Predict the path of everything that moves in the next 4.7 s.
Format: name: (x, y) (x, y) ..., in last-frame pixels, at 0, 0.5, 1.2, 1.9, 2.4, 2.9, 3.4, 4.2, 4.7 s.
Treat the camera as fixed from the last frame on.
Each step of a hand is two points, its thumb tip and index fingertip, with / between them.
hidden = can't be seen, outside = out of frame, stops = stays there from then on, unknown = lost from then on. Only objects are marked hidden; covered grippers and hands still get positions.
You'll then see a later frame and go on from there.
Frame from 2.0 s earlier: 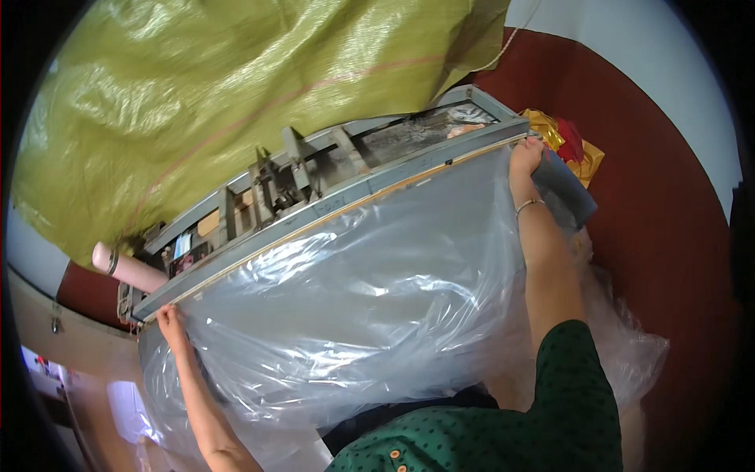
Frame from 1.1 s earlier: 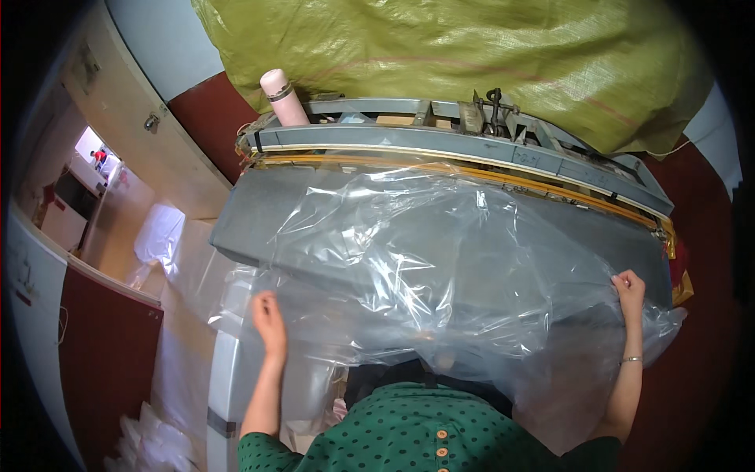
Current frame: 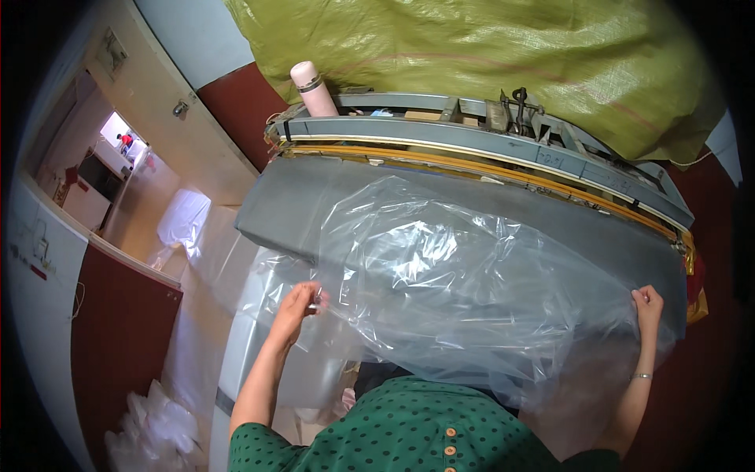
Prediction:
large clear plastic bag: (466, 295) (464, 311) (473, 312) (476, 310) (474, 296) (484, 286) (484, 281) (482, 271) (482, 316)
left hand: (314, 292)/(317, 287) (301, 282)/(292, 267) (368, 251)/(360, 238) (355, 215)/(351, 211) (345, 195)/(344, 193) (346, 158)/(347, 165) (351, 148)/(344, 153) (344, 197)/(340, 197) (418, 240)/(429, 226)
right hand: (636, 293)/(640, 299) (646, 299)/(648, 307) (649, 298)/(651, 307) (653, 295)/(655, 303) (653, 266)/(652, 274) (639, 223)/(637, 225) (640, 220)/(641, 226) (641, 262)/(641, 268) (582, 269)/(583, 257)

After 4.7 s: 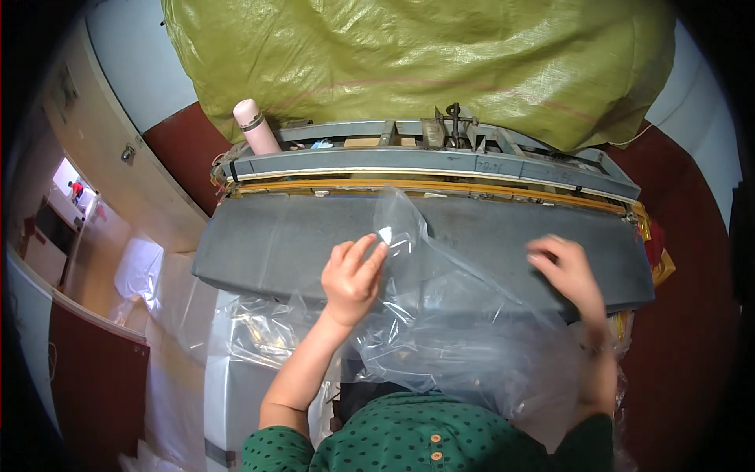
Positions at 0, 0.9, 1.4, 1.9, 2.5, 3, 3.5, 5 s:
large clear plastic bag: (448, 324) (478, 310) (396, 299) (394, 290) (367, 269) (356, 269) stops
large clear plastic bag: hidden hidden hidden (197, 377) (197, 377) (208, 376) (213, 366) (185, 220)
left hand: (374, 262)/(383, 247) (361, 330)/(357, 308) (150, 245)/(134, 242) (236, 228)/(221, 222) (204, 311)/(201, 306) (221, 359)/(220, 357) (231, 344)/(232, 344) (126, 389)/(114, 381)
right hand: (536, 261)/(536, 250) (545, 195)/(538, 198) (648, 252)/(647, 255) (637, 250)/(640, 256) (636, 202)/(642, 195) (532, 150)/(531, 142) (513, 148)/(517, 148) (390, 34)/(371, 20)

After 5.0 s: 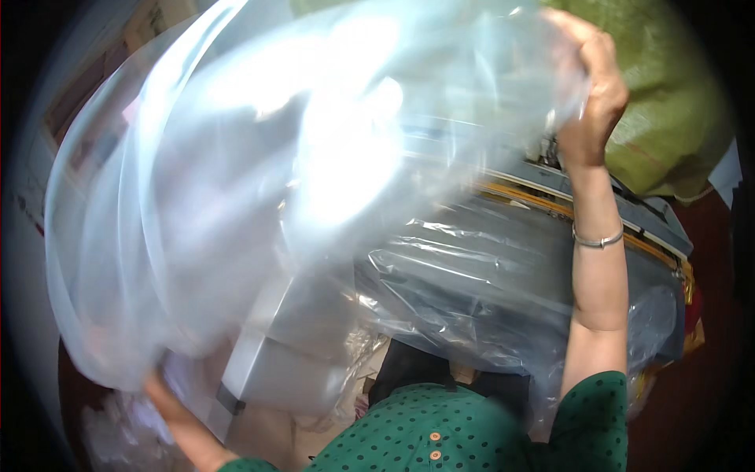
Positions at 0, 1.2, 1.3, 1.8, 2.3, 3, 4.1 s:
large clear plastic bag: (289, 165) (525, 311) (528, 310) (551, 311) (555, 318) (469, 314) (471, 307)
left hand: (161, 313)/(150, 302) (597, 239)/(590, 242) (592, 242)/(586, 245) (504, 258)/(499, 257) (498, 263)/(493, 257) (293, 215)/(297, 215) (321, 231)/(316, 217)
right hand: (533, 59)/(524, 44) (609, 278)/(625, 246) (605, 254)/(616, 233) (654, 306)/(655, 308) (666, 304)/(669, 310) (674, 302)/(674, 305) (681, 319)/(682, 322)

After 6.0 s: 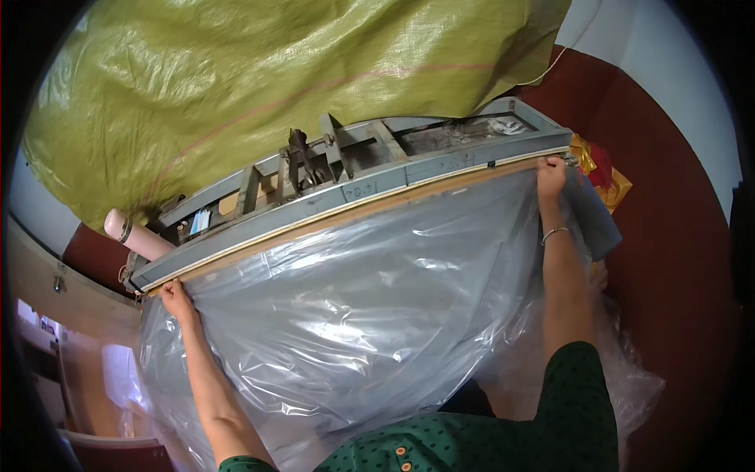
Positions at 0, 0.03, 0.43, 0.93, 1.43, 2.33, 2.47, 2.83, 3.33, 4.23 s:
large clear plastic bag: (372, 324) (372, 325) (365, 323) (364, 341) (326, 369) (374, 357) (377, 354) (376, 332) (367, 324) (379, 346)
left hand: (173, 277)/(176, 284) (173, 278)/(175, 284) (170, 284)/(169, 283) (195, 297)/(195, 296) (169, 323)/(167, 321) (237, 304)/(230, 298) (232, 291)/(227, 291) (199, 274)/(203, 276) (193, 271)/(192, 274) (236, 411)/(230, 406)
right hand: (546, 157)/(550, 159) (547, 157)/(552, 159) (551, 156)/(555, 160) (601, 186)/(605, 180) (298, 275)/(302, 262) (538, 248)/(543, 253) (539, 244)/(543, 248) (500, 185)/(500, 188) (485, 170)/(489, 176) (599, 289)/(594, 288)

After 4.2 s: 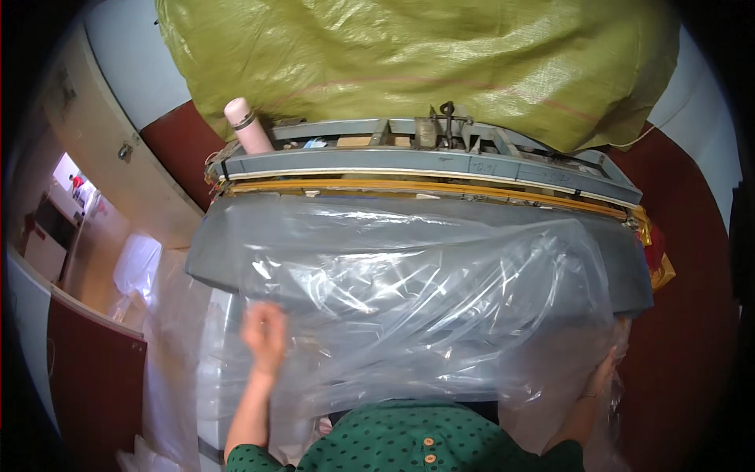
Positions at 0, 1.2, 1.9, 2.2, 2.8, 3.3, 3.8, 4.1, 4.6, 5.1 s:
large clear plastic bag: (431, 313) (410, 330) (430, 330) (428, 335) (417, 331) (388, 339) (425, 317) (456, 297) (468, 328) (464, 325)
left hand: (278, 316)/(275, 309) (374, 341)/(368, 273) (448, 232)/(437, 231) (437, 239)/(429, 235) (338, 394)/(342, 394) (135, 245)/(132, 245) (232, 222)/(221, 214) (216, 204)/(213, 202) (546, 389)/(553, 362) (507, 384)/(531, 325)
right hand: (618, 346)/(614, 347) (489, 243)/(492, 201) (528, 259)/(524, 256) (443, 243)/(440, 225) (613, 267)/(610, 264) (646, 301)/(644, 300) (648, 278)/(648, 283) (638, 267)/(639, 275) (638, 263)/(637, 271) (636, 264)/(636, 269)

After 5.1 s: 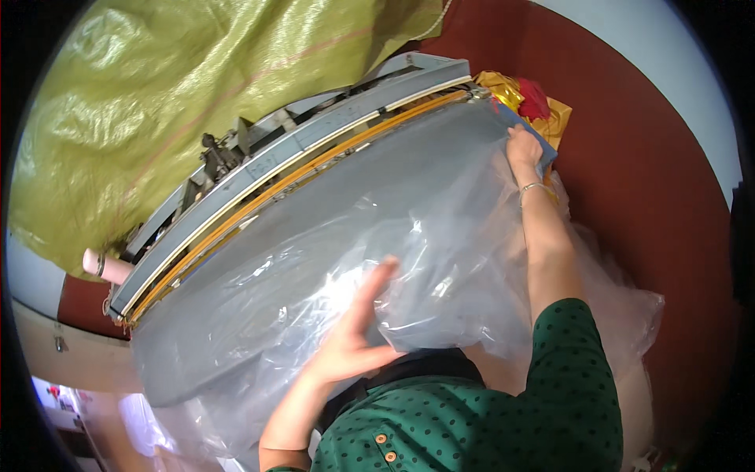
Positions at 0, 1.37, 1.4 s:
large clear plastic bag: (377, 295) (328, 323) (323, 325)
left hand: (389, 364)/(372, 294) (243, 376)/(252, 373) (207, 388)/(215, 385)

